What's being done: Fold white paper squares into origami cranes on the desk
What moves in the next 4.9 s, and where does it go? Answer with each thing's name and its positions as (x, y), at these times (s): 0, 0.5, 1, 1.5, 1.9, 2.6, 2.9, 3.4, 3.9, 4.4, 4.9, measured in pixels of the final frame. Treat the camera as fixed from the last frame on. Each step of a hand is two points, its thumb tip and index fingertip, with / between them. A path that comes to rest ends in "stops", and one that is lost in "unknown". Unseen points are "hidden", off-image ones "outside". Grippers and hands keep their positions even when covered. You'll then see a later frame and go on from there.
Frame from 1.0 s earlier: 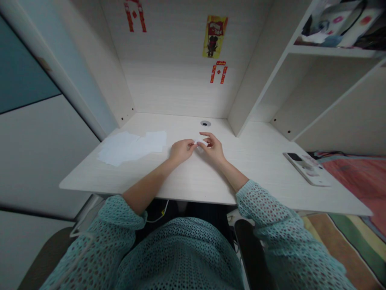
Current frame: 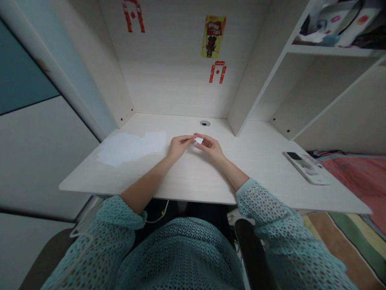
left hand: (195, 140)/(197, 137) (195, 140)/(196, 138) (195, 140)/(196, 138) (194, 138)/(194, 135) (194, 138)/(193, 134) (195, 139)/(193, 133) (195, 139)/(192, 131) (195, 139)/(193, 133) (197, 143)/(196, 140) (199, 145)/(196, 141) (200, 147)/(198, 145)
right hand: (197, 145)/(196, 135) (198, 145)/(197, 138) (199, 141)/(201, 141) (200, 141)/(199, 141) (201, 140)/(200, 140) (201, 140)/(201, 139) (201, 140)/(201, 139) (201, 139)/(201, 139) (200, 141)/(201, 140) (201, 141)/(207, 139) (199, 144)/(206, 142)

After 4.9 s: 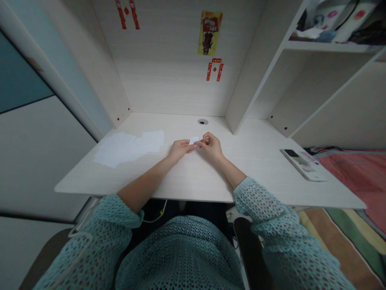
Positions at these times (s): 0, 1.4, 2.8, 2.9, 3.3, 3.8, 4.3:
left hand: (198, 146)/(196, 144) (197, 143)/(195, 148) (189, 136)/(188, 141) stops
right hand: (196, 143)/(204, 141) (197, 139)/(197, 141) (195, 142)/(195, 148) (196, 141)/(198, 147) (194, 144)/(196, 142) stops

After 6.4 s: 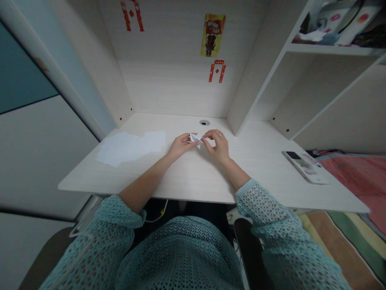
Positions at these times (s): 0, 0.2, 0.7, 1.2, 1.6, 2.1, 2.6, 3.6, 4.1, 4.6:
right hand: (204, 140)/(202, 137) (203, 143)/(198, 137) (205, 140)/(203, 138) (208, 137)/(208, 136) (202, 145)/(201, 137) (200, 145)/(200, 138) (200, 144)/(199, 139) (200, 143)/(198, 139) (199, 144)/(196, 137) (196, 145)/(196, 139)

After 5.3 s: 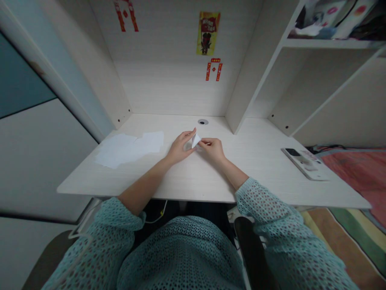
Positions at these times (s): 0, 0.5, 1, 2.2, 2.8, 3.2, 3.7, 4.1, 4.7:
left hand: (196, 148)/(197, 130) (194, 143)/(196, 135) (194, 142)/(194, 137) (195, 144)/(195, 138) (195, 144)/(195, 140) (194, 144)/(195, 139) (197, 147)/(199, 143) (199, 146)/(199, 138) (194, 139)/(196, 141)
right hand: (198, 142)/(196, 143) (198, 141)/(200, 132) (199, 143)/(196, 134) (198, 144)/(195, 136) (196, 144)/(194, 136) (198, 143)/(195, 134) (199, 144)/(195, 136) (199, 143)/(195, 134) (199, 146)/(195, 139)

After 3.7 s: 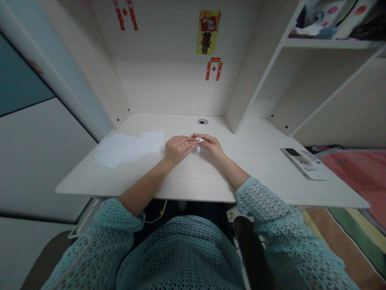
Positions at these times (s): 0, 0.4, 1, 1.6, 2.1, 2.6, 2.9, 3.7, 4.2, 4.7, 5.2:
left hand: (197, 146)/(199, 143) (199, 146)/(199, 138) (193, 139)/(196, 141) (193, 138)/(196, 141) (196, 142)/(197, 139) (194, 140)/(194, 137) (194, 141)/(193, 138) (193, 140)/(193, 136) (196, 143)/(194, 136) (197, 143)/(194, 146) (193, 139)/(193, 143)

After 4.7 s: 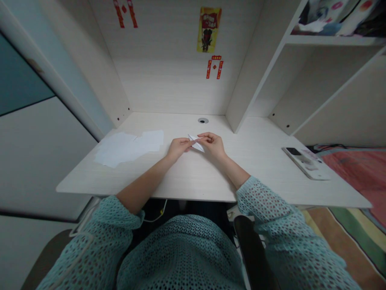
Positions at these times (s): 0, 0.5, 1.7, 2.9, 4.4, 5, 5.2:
folded white origami paper: (196, 143) (194, 141) (191, 141) (190, 141) (190, 138) stops
left hand: (197, 142)/(194, 145) (194, 138)/(194, 142) (189, 135)/(191, 137) (183, 132)/(187, 134) (191, 136)/(192, 139) stops
right hand: (197, 140)/(199, 138) (197, 139)/(197, 136) (192, 145)/(191, 149) (192, 146)/(191, 150) (193, 146)/(191, 136) (198, 142)/(196, 136) (198, 142)/(195, 138)

